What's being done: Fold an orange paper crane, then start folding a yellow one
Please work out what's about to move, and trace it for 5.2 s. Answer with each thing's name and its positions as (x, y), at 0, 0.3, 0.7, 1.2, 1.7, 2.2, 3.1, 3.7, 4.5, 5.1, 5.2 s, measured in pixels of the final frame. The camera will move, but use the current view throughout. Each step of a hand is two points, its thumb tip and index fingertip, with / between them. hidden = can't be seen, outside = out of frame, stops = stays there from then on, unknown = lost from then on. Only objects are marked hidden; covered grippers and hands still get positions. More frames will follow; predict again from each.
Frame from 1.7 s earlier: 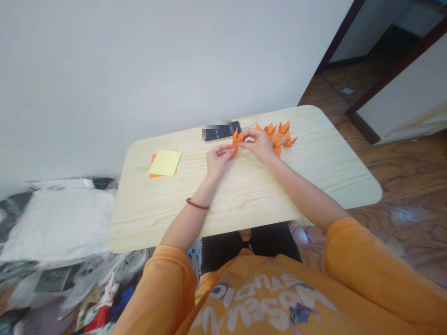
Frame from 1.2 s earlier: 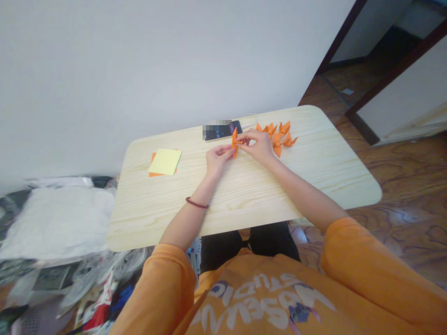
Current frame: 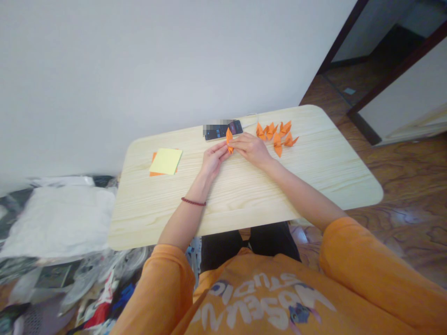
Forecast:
left hand: (228, 147)/(228, 142) (228, 146)/(227, 142) (231, 150)/(227, 141) (236, 152)/(230, 144) (234, 146)/(230, 146) stops
right hand: (233, 147)/(225, 147) (233, 147)/(225, 147) (233, 146)/(226, 147) (235, 140)/(239, 132) (233, 143)/(243, 136) (233, 145)/(242, 138) (232, 143)/(231, 139) stops

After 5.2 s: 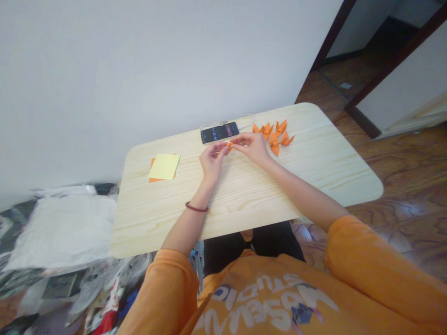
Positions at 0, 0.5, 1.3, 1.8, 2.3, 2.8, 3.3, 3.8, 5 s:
right hand: (228, 145)/(230, 143) (228, 146)/(231, 146) (230, 144)/(233, 144) (229, 144)/(233, 142) (231, 154)/(232, 150) (231, 148)/(233, 148) (233, 147)/(228, 147) (234, 146)/(229, 148) (228, 149)/(230, 145)

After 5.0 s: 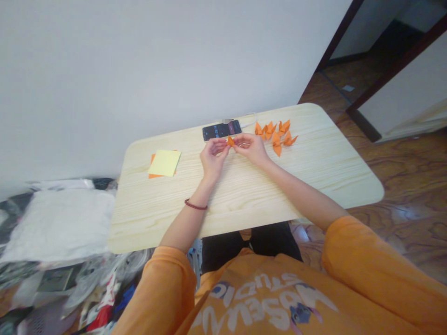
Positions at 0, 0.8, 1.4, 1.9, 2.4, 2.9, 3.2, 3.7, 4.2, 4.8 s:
right hand: (230, 147)/(232, 143) (229, 148)/(233, 142) (232, 143)/(233, 141) (231, 144)/(233, 142) (229, 148)/(234, 145) (229, 144)/(234, 145) (230, 143)/(235, 144) (233, 138)/(239, 142) (230, 144)/(229, 141) (228, 144)/(229, 145)

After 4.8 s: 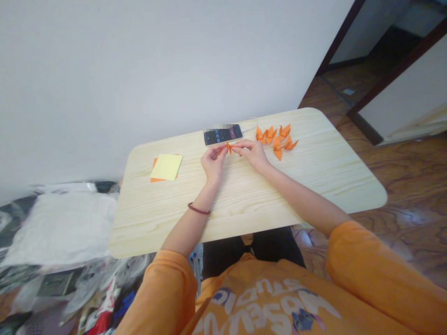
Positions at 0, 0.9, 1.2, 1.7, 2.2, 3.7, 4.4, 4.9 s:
orange paper crane: (229, 148) (232, 150) (232, 150) (234, 150) (235, 148) (231, 159) stops
left hand: (228, 148)/(225, 146) (229, 151)/(225, 148) (229, 150)/(225, 148) (228, 152)/(222, 150) (228, 152)/(226, 142) (236, 158)/(234, 158) (235, 156)/(232, 158) (237, 153)/(233, 155)
right hand: (230, 148)/(230, 149) (234, 150)/(234, 149) (235, 149)/(234, 148) (237, 149)/(236, 148) (240, 145)/(240, 144) (234, 153)/(234, 151) (235, 152)/(237, 151) (237, 151)/(239, 151)

